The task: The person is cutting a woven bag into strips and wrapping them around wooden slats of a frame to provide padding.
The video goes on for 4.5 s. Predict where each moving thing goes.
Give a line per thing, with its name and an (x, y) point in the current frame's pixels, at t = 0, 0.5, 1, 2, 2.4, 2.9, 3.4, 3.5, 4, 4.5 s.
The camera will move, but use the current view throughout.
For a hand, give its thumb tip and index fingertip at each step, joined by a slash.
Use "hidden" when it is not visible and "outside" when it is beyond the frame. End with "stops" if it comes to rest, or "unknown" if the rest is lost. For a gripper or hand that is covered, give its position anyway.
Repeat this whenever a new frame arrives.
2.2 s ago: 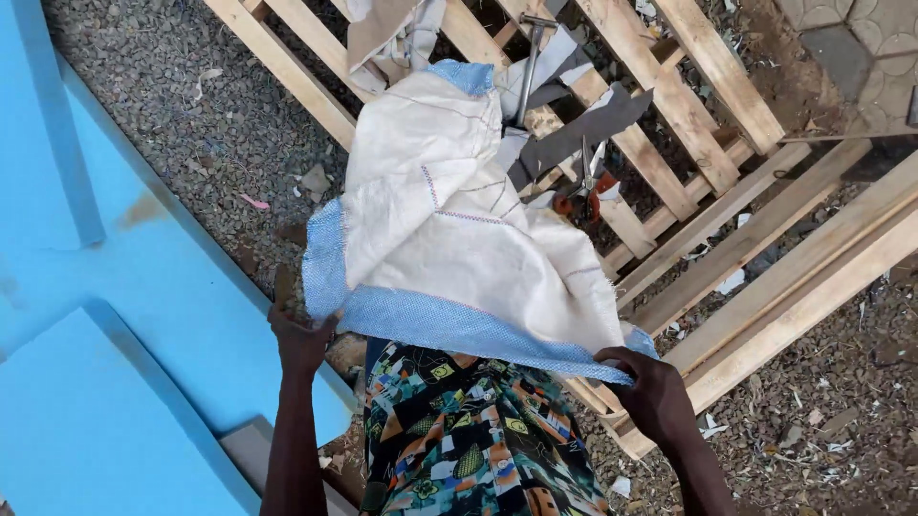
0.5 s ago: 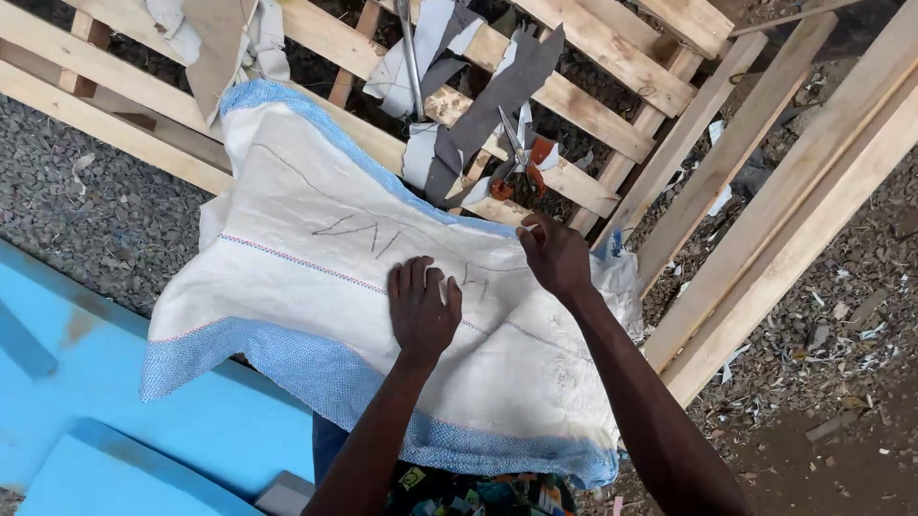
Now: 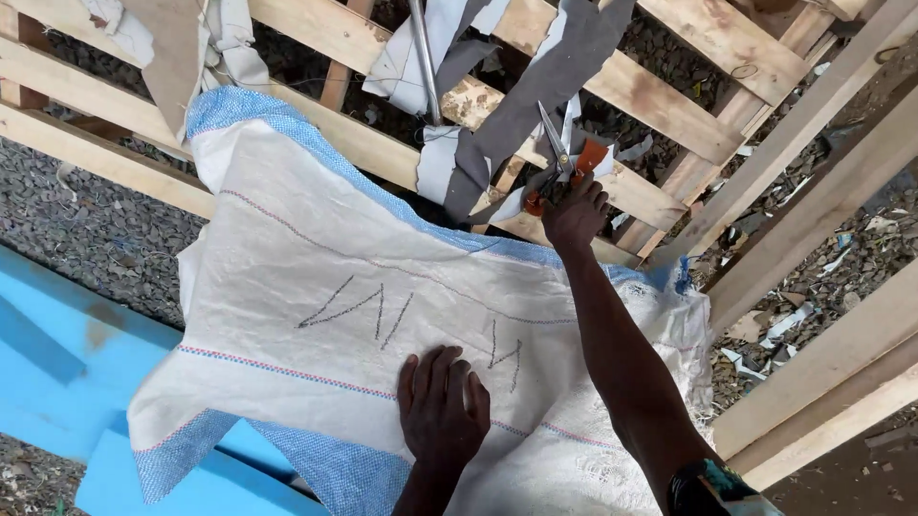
white woven sack with blue edges: (402, 322) (402, 323) (430, 303) stops
large scissors with orange-wrapped handles: (564, 162) (569, 161) (616, 442) outside outside outside outside outside outside outside
left hand: (468, 373)/(466, 368) (462, 383)/(460, 377) (492, 487)/(477, 422) outside outside outside outside outside outside outside
right hand: (542, 203)/(586, 175) (548, 202)/(574, 179) (666, 474)/(611, 433) outside outside outside outside outside outside outside

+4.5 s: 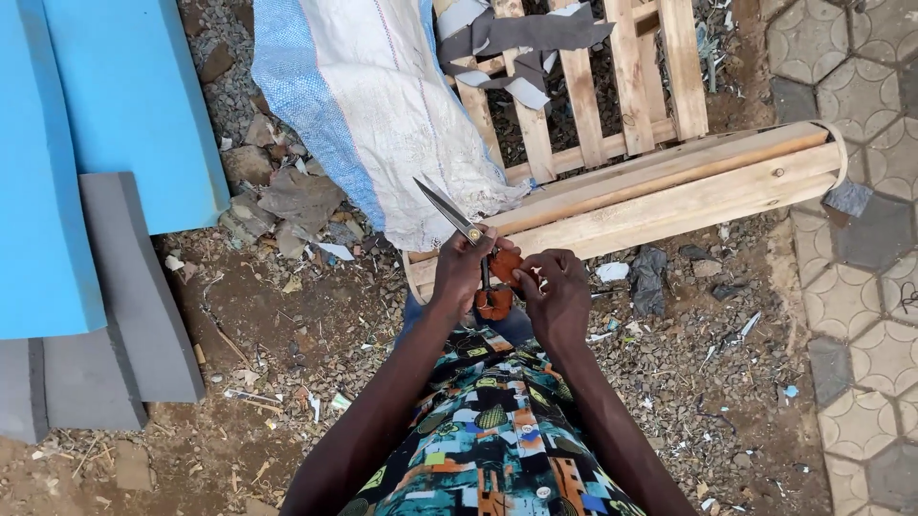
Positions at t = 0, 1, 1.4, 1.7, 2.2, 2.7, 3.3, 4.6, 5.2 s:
white woven sack with blue edges: (380, 93) (380, 93) (380, 93) (380, 93) (380, 93) (390, 108) (401, 102) (406, 137) (411, 126)
large scissors with orange-wrapped handles: (478, 241) (449, 248) (465, 228) (479, 230) (492, 248) (528, 249) (522, 220) (511, 270) (539, 337)
left hand: (496, 230)/(499, 234) (483, 269)/(453, 246) (488, 246)/(456, 224) (496, 253)/(470, 232) (499, 248)/(484, 247) (436, 226)/(420, 208) (376, 224)/(383, 220) (398, 285)/(396, 264) (472, 313)/(470, 300)
right hand: (519, 273)/(530, 266) (496, 293)/(496, 271) (471, 283)/(490, 255) (486, 272)/(502, 258) (486, 290)/(482, 270) (516, 259)/(513, 282) (500, 227)/(504, 238) (481, 278)/(489, 292) (517, 360)/(521, 368)

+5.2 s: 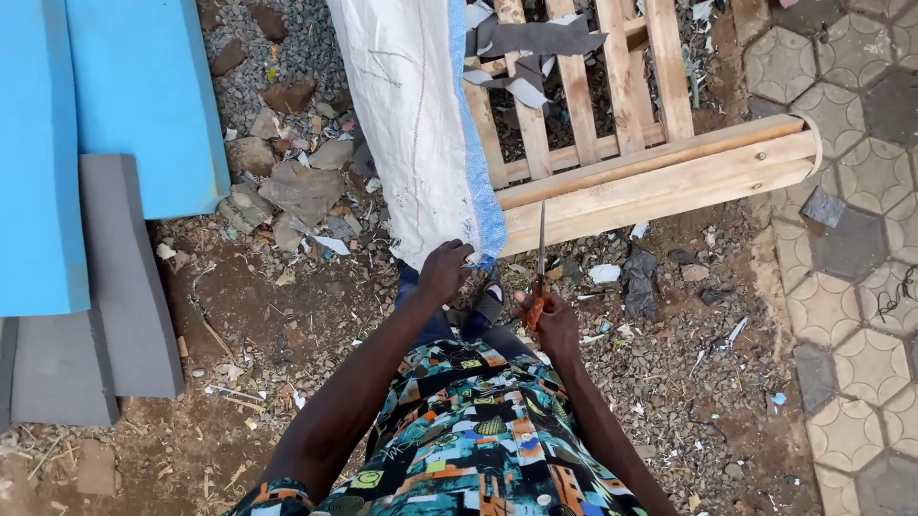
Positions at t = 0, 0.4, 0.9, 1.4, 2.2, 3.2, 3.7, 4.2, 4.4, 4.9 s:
white woven sack with blue edges: (416, 107) (399, 121) (382, 200) (368, 224) (416, 220) (419, 228) (411, 236) (413, 206) (415, 195) (404, 179)
large scissors with orange-wrapped handles: (541, 275) (511, 277) (505, 360) (481, 361) (520, 478) (499, 399) (491, 375) (497, 408) (496, 382) (547, 408)
left hand: (473, 266)/(471, 253) (474, 329)/(473, 314) (438, 355)/(433, 355) (424, 366)/(420, 341) (463, 337)/(470, 332) (469, 388)/(451, 387) (454, 414)/(429, 412) (451, 397)/(430, 368) (450, 390)/(421, 367) (403, 369)/(399, 338)
right hand: (519, 296)/(522, 309) (497, 300)/(493, 311) (474, 385)/(488, 381) (448, 389)/(469, 380) (561, 513)/outside (525, 411)/(496, 439) (516, 389)/(493, 406) (533, 396)/(490, 443) (533, 367)/(490, 412) (554, 438)/(533, 440)

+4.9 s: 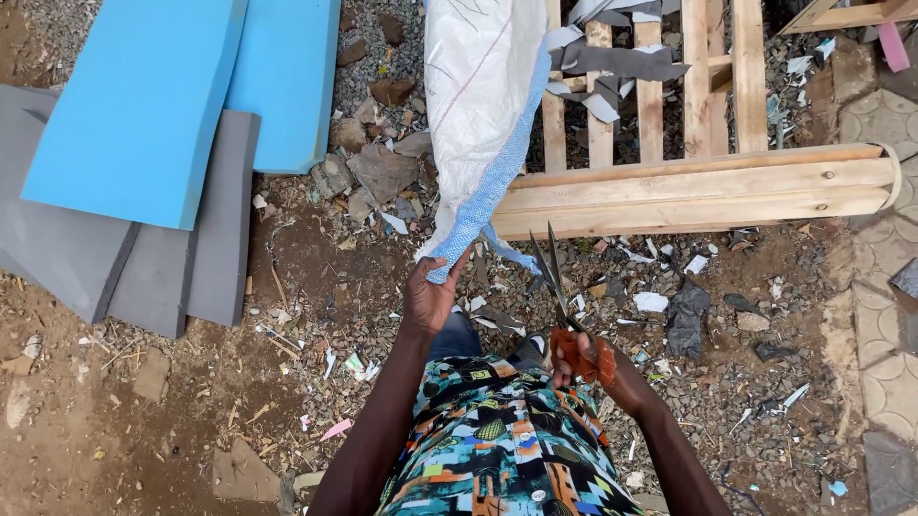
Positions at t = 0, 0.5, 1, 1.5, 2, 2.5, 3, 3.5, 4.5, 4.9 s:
white woven sack with blue edges: (480, 100) (465, 53) (482, 93) (496, 90) (493, 106) (487, 93) (469, 75) (450, 51) (427, 0) (429, 55)
large scissors with orange-wrapped handles: (564, 312) (522, 199) (557, 215) (579, 241) (539, 264) (536, 233) (506, 216) (510, 223) (489, 164) (490, 166)
left hand: (442, 261)/(445, 240) (442, 213)/(449, 200) (527, 187)/(519, 209) (501, 190)/(523, 189) (507, 210)/(517, 204) (520, 212)/(546, 233) (490, 251)/(511, 239) (453, 242)/(472, 268) outside/(366, 7) (439, 84)/(435, 92)
right hand: (564, 332)/(545, 348) (498, 221)/(510, 212) (513, 233)/(535, 234) (561, 265)/(555, 266) (567, 271)/(515, 306) (556, 229)/(513, 266) (519, 221)/(506, 240) (509, 232)/(517, 273) (482, 171)/(469, 188) (479, 174)/(471, 194)

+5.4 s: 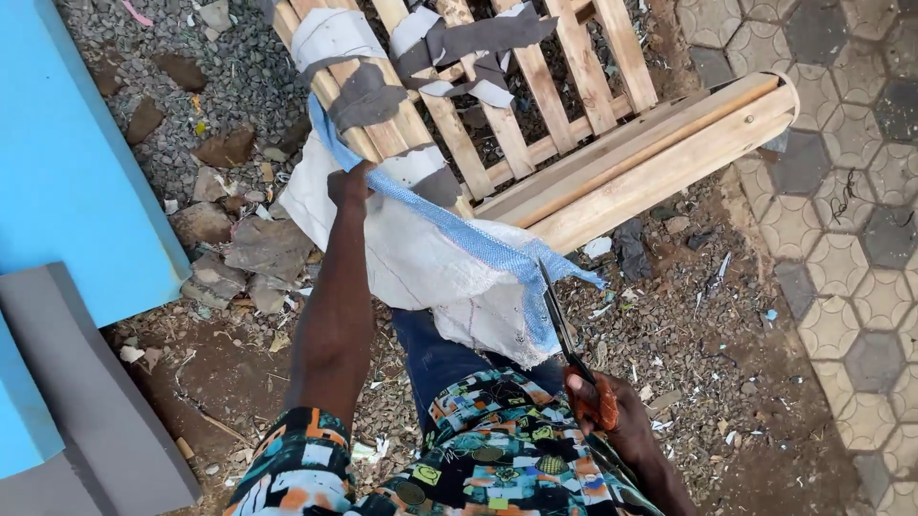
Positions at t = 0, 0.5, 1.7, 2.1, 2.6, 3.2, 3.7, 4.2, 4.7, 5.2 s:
white woven sack with blue edges: (430, 258) (452, 271) (457, 177) (505, 178) (490, 219) (564, 277) (585, 272) (595, 272) (596, 269) (612, 264)
large scissors with orange-wrapped handles: (571, 355) (616, 374) (668, 393) (704, 352) (740, 339) (854, 379) (685, 267) (719, 247) (823, 351) (785, 349)
left hand: (370, 160)/(351, 174) (364, 154)/(327, 169) (507, 162)/(484, 127) (534, 213)/(523, 212) (657, 304)/(656, 288) (642, 332)/(643, 320) (663, 328)/(669, 317) (693, 307)/(684, 300) (695, 304)/(686, 292) (697, 308)/(695, 299)
right hand: (573, 381)/(578, 404) (621, 409)/(611, 424) (659, 410)/(653, 428) (707, 370)/(701, 397) (761, 347)/(761, 390) (854, 420)/(843, 411) (688, 313)/(681, 301) (730, 286)/(725, 264) (869, 325)/(847, 389) (826, 332)/(805, 389)

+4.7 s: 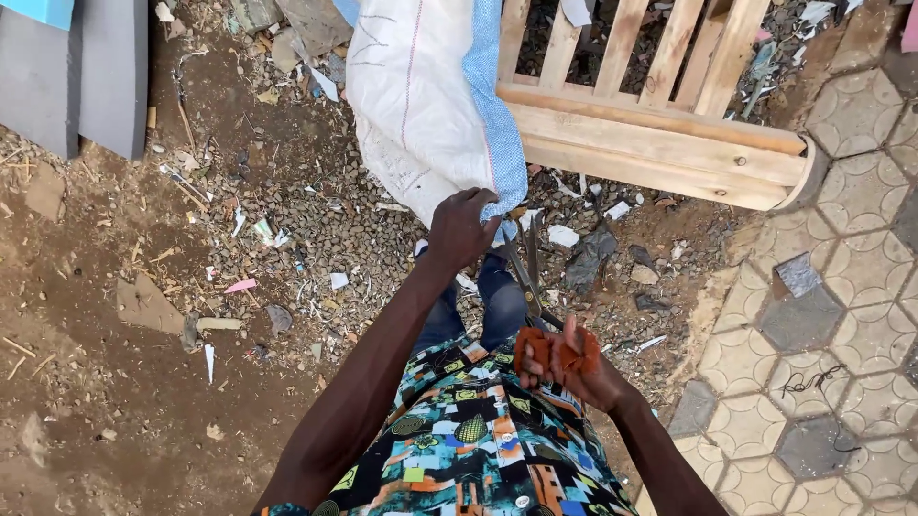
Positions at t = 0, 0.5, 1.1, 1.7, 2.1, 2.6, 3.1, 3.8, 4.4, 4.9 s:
white woven sack with blue edges: (433, 100) (432, 86) (426, 73) (421, 70) (410, 95) (405, 85) (418, 80) (421, 84) (422, 91) (416, 80)
large scissors with orange-wrapped handles: (536, 308) (515, 287) (499, 280) (527, 205) (502, 184) (498, 188) (517, 188) (511, 286) (500, 245) (508, 225)
left hand: (499, 217)/(499, 200) (486, 208)/(485, 191) (492, 192)/(486, 182) (461, 221)/(468, 210) (398, 225)/(395, 220) (441, 202)/(442, 208) (461, 181)/(460, 181) (469, 179)/(483, 175) (461, 187)/(495, 180) (462, 207)/(490, 185)
right hand: (584, 311)/(528, 354) (554, 298)/(502, 332) (521, 298)/(470, 324) (482, 234)/(509, 221) (483, 224)/(501, 206) (477, 226)/(496, 211) (493, 226)/(513, 212) (549, 296)/(492, 336) (525, 259)/(492, 282) (531, 234)/(492, 264)

